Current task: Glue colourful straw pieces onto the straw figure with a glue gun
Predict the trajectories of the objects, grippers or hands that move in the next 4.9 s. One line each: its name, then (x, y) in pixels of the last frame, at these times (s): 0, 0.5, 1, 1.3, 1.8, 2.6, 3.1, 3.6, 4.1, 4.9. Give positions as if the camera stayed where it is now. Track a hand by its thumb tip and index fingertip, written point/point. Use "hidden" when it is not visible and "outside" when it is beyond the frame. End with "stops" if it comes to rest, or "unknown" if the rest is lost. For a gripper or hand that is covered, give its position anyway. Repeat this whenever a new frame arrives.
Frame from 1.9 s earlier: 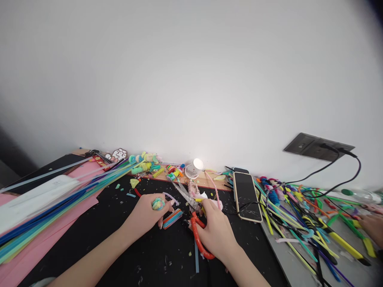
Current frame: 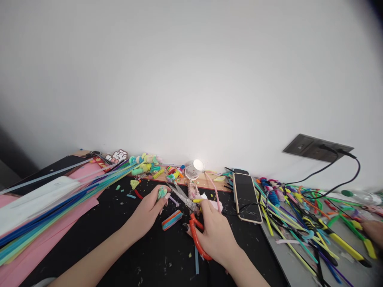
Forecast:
left hand: (169, 192)/(166, 202) (168, 195)/(165, 206) (170, 197)/(168, 205) (171, 195)/(169, 201) (168, 198)/(162, 208) (170, 196)/(166, 204) (168, 192)/(171, 192) (171, 197)/(168, 198) stops
right hand: (194, 226)/(197, 216) (193, 230)/(194, 222) (189, 230)/(199, 229) (194, 225)/(199, 219) (190, 230)/(196, 221) (192, 225)/(200, 224) (195, 224)/(198, 214) (192, 227)/(196, 217) (189, 227)/(199, 225) (196, 222)/(199, 220)

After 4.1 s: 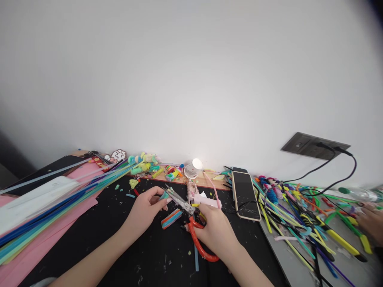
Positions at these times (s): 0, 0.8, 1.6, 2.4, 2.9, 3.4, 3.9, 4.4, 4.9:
right hand: (189, 225)/(198, 223) (195, 220)/(198, 218) (187, 226)/(196, 222) (188, 225)/(195, 217) (188, 225)/(198, 222) (190, 223)/(200, 229) (188, 227)/(195, 215) (188, 225)/(197, 221) (194, 214)/(200, 220)

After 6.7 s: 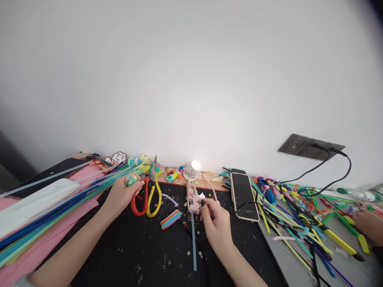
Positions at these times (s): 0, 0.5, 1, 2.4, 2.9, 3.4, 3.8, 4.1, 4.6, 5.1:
small green pipe-cleaner figure: (132, 179) (127, 182) hidden (159, 212) (157, 210) (141, 188) (159, 196) (165, 210) hidden hidden
long yellow-green pipe cleaner: hidden hidden hidden (175, 206) (187, 208) (209, 233) (222, 233) (219, 237) (232, 231) (234, 218)
left hand: (145, 181)/(135, 188) (137, 180)/(130, 187) (121, 177)/(121, 182) (161, 204)/(161, 214) (162, 202)/(159, 212) (150, 184)/(145, 189) (162, 199)/(162, 201) (169, 211)/(169, 206) (177, 202)/(177, 203) (177, 200)/(174, 203)
right hand: (204, 204)/(197, 206) (204, 202)/(199, 208) (204, 202)/(200, 212) (194, 206)/(191, 210) (193, 206)/(192, 210) (233, 185)/(231, 194) (207, 195)/(200, 195) (200, 203)/(198, 205) (197, 210)/(188, 207) (189, 206)/(185, 219)

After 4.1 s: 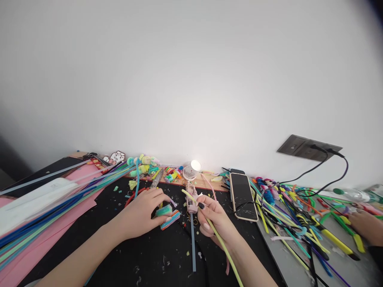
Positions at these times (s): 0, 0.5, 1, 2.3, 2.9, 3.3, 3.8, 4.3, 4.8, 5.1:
long yellow-green pipe cleaner: (219, 238) (232, 232) (233, 218) (227, 207) (225, 206) (246, 255) (247, 236) (234, 213) (237, 218) (236, 220)
left hand: (168, 211)/(168, 206) (177, 202)/(176, 203) (177, 201)/(174, 203) (180, 219)/(180, 227) (176, 211)/(179, 219) (179, 200)/(175, 210) (183, 212)/(173, 222) (181, 218)/(181, 220) (179, 216)/(182, 223) (181, 212)/(182, 210)
right hand: (199, 203)/(198, 206) (196, 211)/(188, 208) (189, 207)/(184, 219) (199, 202)/(198, 221) (199, 203)/(199, 221) (189, 215)/(186, 228) (193, 209)/(193, 229) (199, 204)/(197, 224) (193, 208)/(189, 225) (194, 207)/(189, 221)

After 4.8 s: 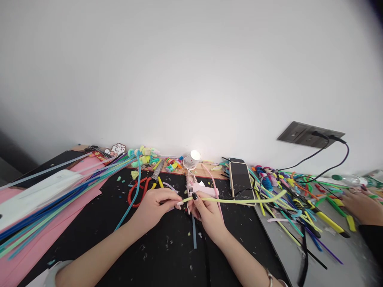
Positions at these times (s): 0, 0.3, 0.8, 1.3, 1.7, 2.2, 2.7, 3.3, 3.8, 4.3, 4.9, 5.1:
long yellow-green pipe cleaner: (235, 202) (234, 203) (245, 228) (228, 191) (251, 223) (227, 189) (221, 188) (239, 206) (211, 184) (238, 203) (205, 183) (241, 196)
left hand: (180, 201)/(183, 207) (181, 198)/(182, 196) (182, 190)/(179, 200) (187, 220)/(178, 228) (185, 199)/(181, 203) (186, 215)/(177, 220) (187, 208)/(182, 208) (186, 202)/(176, 208) (189, 228)/(181, 228) (186, 198)/(181, 205) (190, 227)/(179, 229) (188, 207)/(184, 206)
right hand: (193, 193)/(190, 209) (194, 192)/(190, 206) (187, 199)/(182, 212) (186, 201)/(195, 218) (189, 199)/(185, 213) (190, 199)/(199, 218) (192, 196)/(197, 212) (192, 197)/(193, 217) (188, 203)/(195, 221) (189, 199)/(186, 213) (188, 202)/(196, 219) (193, 195)/(194, 210)

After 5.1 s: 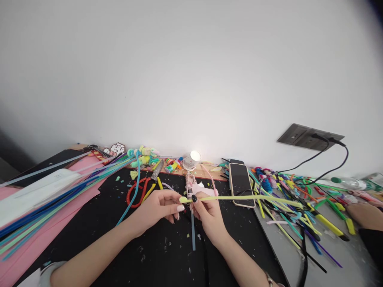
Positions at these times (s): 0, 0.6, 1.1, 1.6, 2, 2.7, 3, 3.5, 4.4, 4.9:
long yellow-green pipe cleaner: (241, 198) (238, 215) (238, 209) (233, 209) (238, 208) (189, 185) (183, 185) (194, 177) (209, 179) (207, 178)
left hand: (187, 208)/(183, 208) (186, 200)/(174, 208) (185, 207)/(174, 212) (182, 197)/(172, 204) (184, 219)/(172, 221) (183, 234)/(173, 238) (183, 235)/(171, 239) (186, 221)/(179, 222) (188, 219)/(176, 225) (190, 217)/(181, 223)
right hand: (193, 196)/(193, 211) (184, 205)/(183, 223) (188, 202)/(195, 224) (185, 204)/(193, 227) (188, 203)/(195, 225) (176, 216)/(187, 231) (176, 220)/(192, 229) (183, 208)/(195, 218) (184, 207)/(192, 220) (184, 208)/(190, 220)

